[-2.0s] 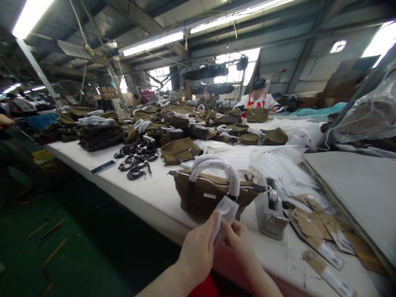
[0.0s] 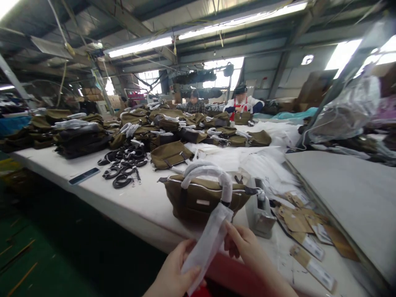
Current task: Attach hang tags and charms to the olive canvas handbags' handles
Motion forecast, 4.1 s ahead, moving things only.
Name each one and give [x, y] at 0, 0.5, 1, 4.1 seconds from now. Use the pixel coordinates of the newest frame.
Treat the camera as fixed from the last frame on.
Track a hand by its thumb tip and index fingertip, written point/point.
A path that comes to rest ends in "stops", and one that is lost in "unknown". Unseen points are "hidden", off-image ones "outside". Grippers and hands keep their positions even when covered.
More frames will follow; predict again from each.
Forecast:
charm in white protective sleeve: [207, 246] [211, 242] [215, 239] [223, 234]
brown cardboard hang tag: [312, 266] [312, 266] [312, 266] [321, 247]
right hand: [225, 222]/[224, 241] [268, 208]/[267, 213] [271, 231]/[272, 238] [309, 263]/[297, 253]

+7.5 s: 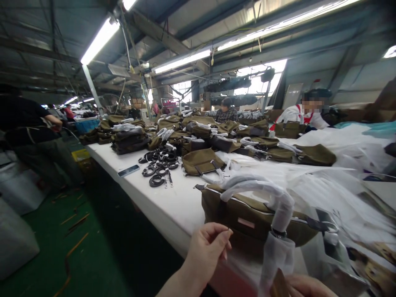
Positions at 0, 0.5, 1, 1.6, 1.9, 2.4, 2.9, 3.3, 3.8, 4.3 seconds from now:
olive canvas handbag: [251, 221] [251, 218] [263, 221] [267, 224] [268, 221] [265, 220] [261, 223] [264, 221] [262, 213] [262, 213]
brown cardboard hang tag: [244, 254] [220, 229] [227, 223] [232, 225] [232, 224] [220, 225] [214, 235] [224, 240] [226, 233] [227, 238]
left hand: [231, 229]/[230, 235] [223, 199]/[226, 205] [234, 202]/[233, 208] [240, 204]/[239, 209] [242, 204]/[239, 209] [242, 203]/[241, 207] [235, 203]/[237, 206] [234, 203]/[237, 205] [235, 187]/[234, 195] [235, 187]/[234, 195]

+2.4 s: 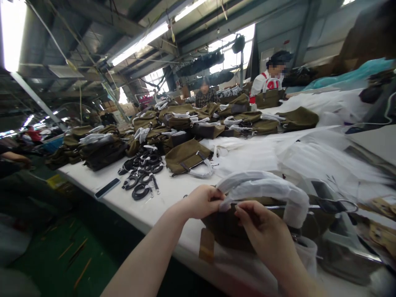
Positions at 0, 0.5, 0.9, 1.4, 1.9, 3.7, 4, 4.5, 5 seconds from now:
olive canvas handbag: [260, 221] [256, 224] [258, 222] [254, 225] [254, 225] [254, 225] [254, 225] [259, 233] [266, 226]
brown cardboard hang tag: [207, 246] [211, 250] [225, 259] [224, 257] [224, 263] [224, 256] [224, 256] [224, 238] [229, 237]
left hand: [229, 208]/[230, 211] [222, 207]/[226, 208] [220, 208]/[225, 209] [212, 198]/[216, 203] [212, 197]/[217, 202] [212, 192]/[215, 198] [213, 193]/[217, 198] [220, 209]/[224, 214] [234, 206]/[232, 211]
right hand: [240, 210]/[237, 213] [212, 260]/[216, 264] [217, 273]/[213, 278] [219, 266]/[223, 276] [215, 254]/[209, 257] [219, 254]/[219, 264] [221, 254]/[220, 271] [237, 210]/[236, 216] [243, 210]/[244, 207]

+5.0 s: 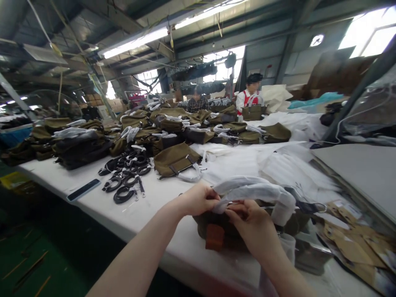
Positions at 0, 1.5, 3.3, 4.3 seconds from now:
olive canvas handbag: [247, 223] [240, 219] [290, 293] [227, 255]
left hand: [221, 206]/[219, 211] [177, 214]/[168, 207] [176, 218]/[170, 209] [218, 241]/[221, 226]
right hand: [228, 209]/[229, 207] [286, 211]/[286, 175] outside [261, 220]/[250, 215]

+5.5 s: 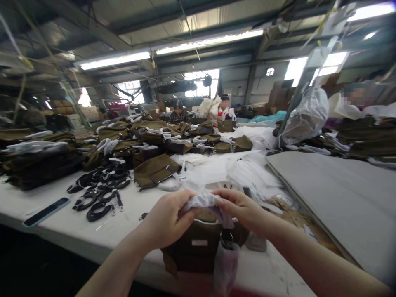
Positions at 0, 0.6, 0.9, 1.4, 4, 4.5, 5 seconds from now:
olive canvas handbag: [199, 241] [202, 246] [211, 246] [208, 245] hidden hidden [192, 230]
white wrapping strip: hidden hidden hidden hidden [198, 183] [216, 168] [206, 208]
left hand: [196, 212]/[196, 206] [199, 202]/[194, 193] [195, 208]/[201, 218] [196, 203]/[195, 224] unknown
right hand: [213, 203]/[207, 203] [296, 178]/[292, 184] [279, 201]/[281, 203] [273, 209]/[277, 211] [200, 191]/[202, 188] [231, 172]/[229, 177] unknown

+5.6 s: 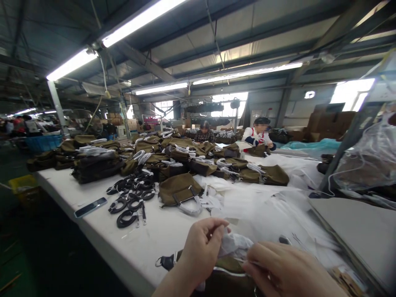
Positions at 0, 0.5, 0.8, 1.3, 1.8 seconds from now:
olive canvas handbag: [223, 280] [231, 286] [232, 287] outside outside
white wrapping strip: [234, 246] [236, 234] [235, 239] [239, 242] [241, 246]
left hand: [223, 226]/[227, 221] [236, 239]/[236, 247] [236, 235]/[234, 251] [235, 237]/[235, 258] [236, 245]/[242, 245]
right hand: [245, 262]/[254, 274] [234, 229]/[241, 234] [233, 229]/[239, 239] [231, 221]/[248, 238] [235, 218]/[247, 236]

